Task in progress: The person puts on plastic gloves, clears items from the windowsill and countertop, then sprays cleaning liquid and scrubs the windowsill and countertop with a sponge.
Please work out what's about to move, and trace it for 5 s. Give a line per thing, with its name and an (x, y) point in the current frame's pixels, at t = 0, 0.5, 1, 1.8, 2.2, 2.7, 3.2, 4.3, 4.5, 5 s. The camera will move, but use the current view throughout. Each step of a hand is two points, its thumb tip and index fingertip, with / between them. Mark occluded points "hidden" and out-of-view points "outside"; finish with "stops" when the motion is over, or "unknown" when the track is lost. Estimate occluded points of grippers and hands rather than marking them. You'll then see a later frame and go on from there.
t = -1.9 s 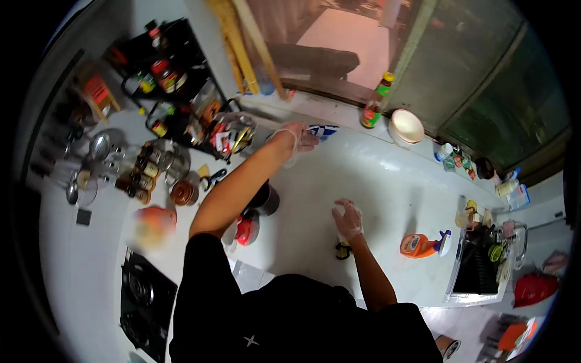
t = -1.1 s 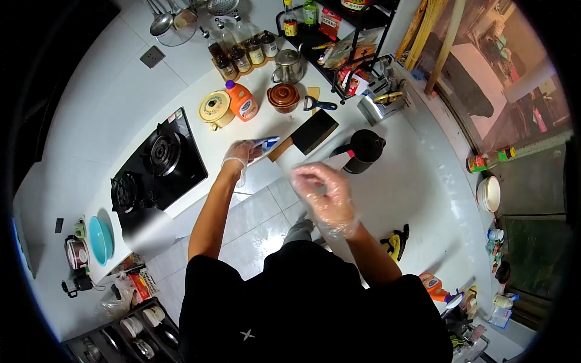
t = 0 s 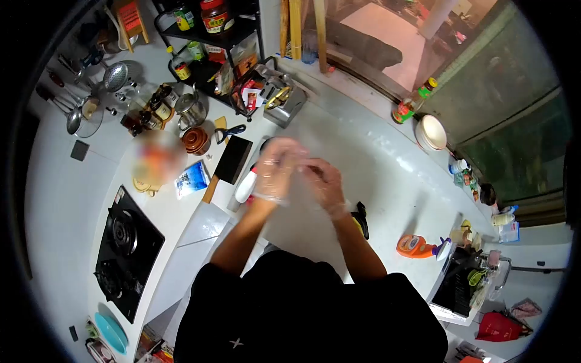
small red lighter: (331, 69) (331, 69) (331, 69) (346, 81) (355, 132) (208, 210) (157, 230) (166, 213) stops
sauce bottle with green label and yellow cap: (413, 102) (413, 102) (413, 102) (417, 96) (402, 125) (310, 176) (147, 215) (158, 198) stops
left hand: (296, 149)/(297, 146) (350, 129)/(348, 126) (341, 82)/(335, 75) (349, 83)/(345, 89) (357, 137)/(357, 142) (218, 217)/(221, 214) (160, 232)/(160, 233) (170, 236)/(168, 234) (170, 232)/(169, 231) (202, 225)/(196, 215)
right hand: (304, 169)/(302, 163) (344, 158)/(343, 152) (367, 141)/(369, 136) (405, 97)/(426, 97) (396, 124)/(413, 121) (297, 197)/(317, 159) (136, 237)/(137, 204) (151, 213)/(154, 191) (154, 212)/(157, 190) (170, 213)/(168, 203)

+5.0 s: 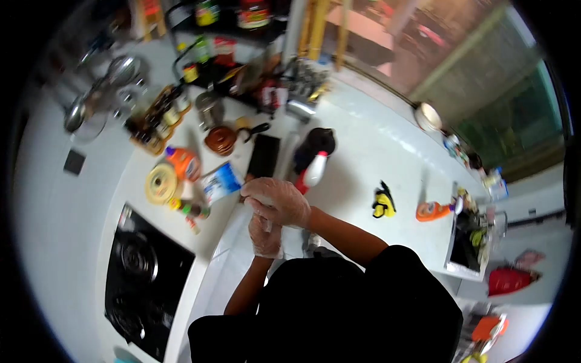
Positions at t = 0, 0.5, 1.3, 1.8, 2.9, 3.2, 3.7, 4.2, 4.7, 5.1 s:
stack of pink-rimmed white bowls: (428, 117) (428, 117) (428, 117) (431, 115) (349, 198) (325, 214) (297, 217) (276, 203) (274, 195) (274, 195)
left hand: (277, 215)/(270, 205) (409, 164)/(408, 162) (415, 108)/(414, 113) (421, 106)/(418, 111) (336, 202)/(333, 197) (306, 220)/(306, 215) (278, 228)/(279, 219) (261, 217)/(263, 210) (272, 222)/(275, 220) (354, 208)/(349, 206)
right hand: (252, 204)/(248, 192) (423, 153)/(424, 149) (443, 127)/(436, 124) (447, 124)/(441, 122) (368, 199)/(361, 195) (346, 212)/(341, 207) (319, 216)/(314, 208) (297, 205)/(292, 198) (306, 209)/(300, 208) (373, 207)/(367, 202)

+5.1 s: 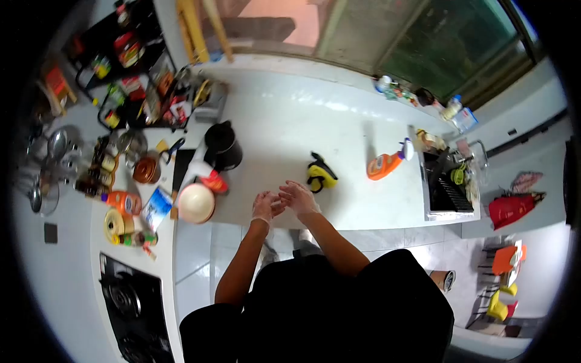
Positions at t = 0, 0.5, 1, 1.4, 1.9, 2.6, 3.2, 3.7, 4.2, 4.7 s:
orange spray bottle with white and purple nozzle: (388, 162) (388, 162) (388, 162) (384, 160) (386, 157) (364, 149) (294, 146) (296, 156) stops
left hand: (273, 193)/(271, 191) (362, 152)/(356, 153) (370, 146)/(365, 147) (369, 150)/(363, 146) (361, 165)/(357, 160) (342, 160)/(340, 160) (325, 172)/(329, 170) (362, 161)/(358, 160) (392, 120)/(384, 112) (387, 89)/(379, 80)
right hand: (292, 185)/(288, 181) (395, 151)/(390, 146) (395, 169)/(409, 158) (383, 161)/(393, 144) (385, 152)/(394, 147) (364, 140)/(368, 131) (297, 142)/(299, 125) (374, 147)/(373, 140) (401, 147)/(399, 142) (393, 109)/(390, 112)

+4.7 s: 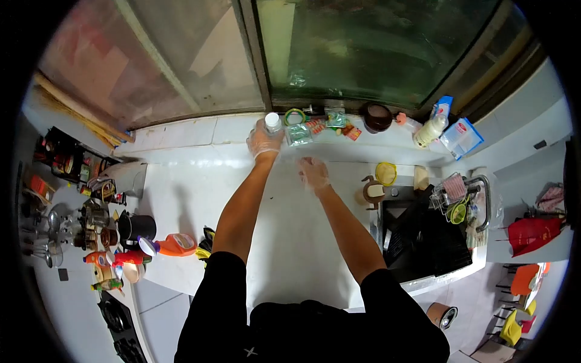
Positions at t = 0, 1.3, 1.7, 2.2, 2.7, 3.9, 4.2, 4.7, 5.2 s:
small white pill bottle: (272, 124) (154, 278) stops
green tape roll with thin utensils: (294, 117) (294, 117) (294, 117) (294, 117) (305, 116) (299, 117) (298, 111) (272, 167) (215, 292)
silver blister pack: (315, 126) (315, 126) (315, 126) (315, 126) (315, 126) (310, 126) (324, 133) (308, 168) (227, 274)
left hand: (282, 132)/(266, 122) (163, 277)/(154, 280) (185, 287)/(179, 284) (284, 201)/(280, 188) (308, 128)/(302, 106) (295, 122)/(292, 115) (295, 120)/(289, 115) (274, 154)/(277, 157) (207, 290)/(213, 287)
right hand: (298, 160)/(300, 162) (183, 289)/(186, 287) (198, 291)/(199, 288) (292, 215)/(292, 211) (342, 141)/(350, 128) (311, 135)/(315, 128) (325, 139)/(327, 138) (311, 170)/(310, 170) (228, 278)/(230, 276)

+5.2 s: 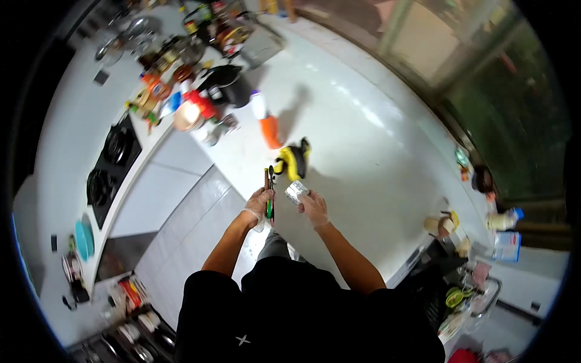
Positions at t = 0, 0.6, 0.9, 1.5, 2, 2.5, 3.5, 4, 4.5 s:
green tape roll with thin utensils: (270, 198) (228, 143) (234, 141) (239, 151) stops
silver blister pack: (297, 191) (245, 150) (225, 134) stops
bunch of green and silver pill packets: (462, 158) (462, 158) (462, 158) (462, 158) (462, 158) (462, 156) (431, 163) (434, 165) (438, 177)
left hand: (272, 190)/(275, 192) (230, 147)/(226, 151) (231, 143)/(223, 141) (299, 163)/(298, 157) (432, 180)/(435, 173) (461, 160)/(463, 157) (430, 159)/(434, 161) (438, 163)/(435, 162) (441, 169)/(441, 175)
right hand: (299, 195)/(298, 194) (255, 177)/(258, 177) (260, 180)/(262, 179) (303, 179)/(303, 177) (435, 188)/(437, 186) (458, 173)/(467, 165) (462, 165)/(464, 163) (469, 159)/(468, 160) (453, 172)/(458, 163)

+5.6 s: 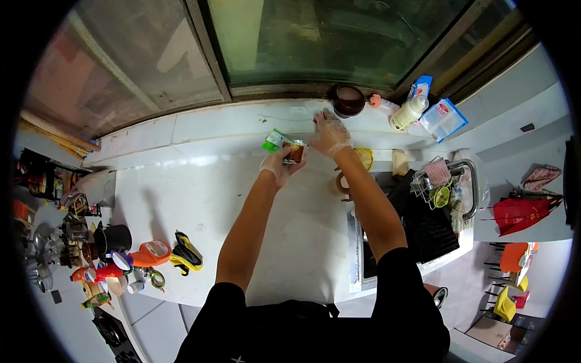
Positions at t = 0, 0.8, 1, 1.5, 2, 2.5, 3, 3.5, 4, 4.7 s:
bunch of green and silver pill packets: (290, 152) (237, 230) (208, 272) (171, 293) (172, 287) stops
green and brown sachets: (281, 145) (228, 224) (201, 271) (168, 295) (172, 290) stops
yellow and black cleaning cloth: (185, 254) (185, 254) (185, 254) (185, 254) (185, 254) (185, 254) (187, 250) (216, 238) (243, 233) (251, 239)
left hand: (287, 147)/(291, 146) (234, 230)/(232, 220) (208, 276)/(203, 268) (169, 293)/(169, 293) (176, 303)/(176, 307) (196, 263)/(177, 246) (191, 254)/(185, 247) (216, 243)/(209, 236) (241, 239)/(236, 229) (249, 244)/(245, 234)
right hand: (315, 131)/(320, 114) (246, 212)/(248, 212) (216, 255)/(219, 252) (195, 289)/(197, 286) (217, 269)/(219, 267) (259, 247)/(259, 248) (268, 230)/(268, 226) (280, 131)/(281, 130) (312, 125)/(317, 117) (335, 106)/(369, 84)

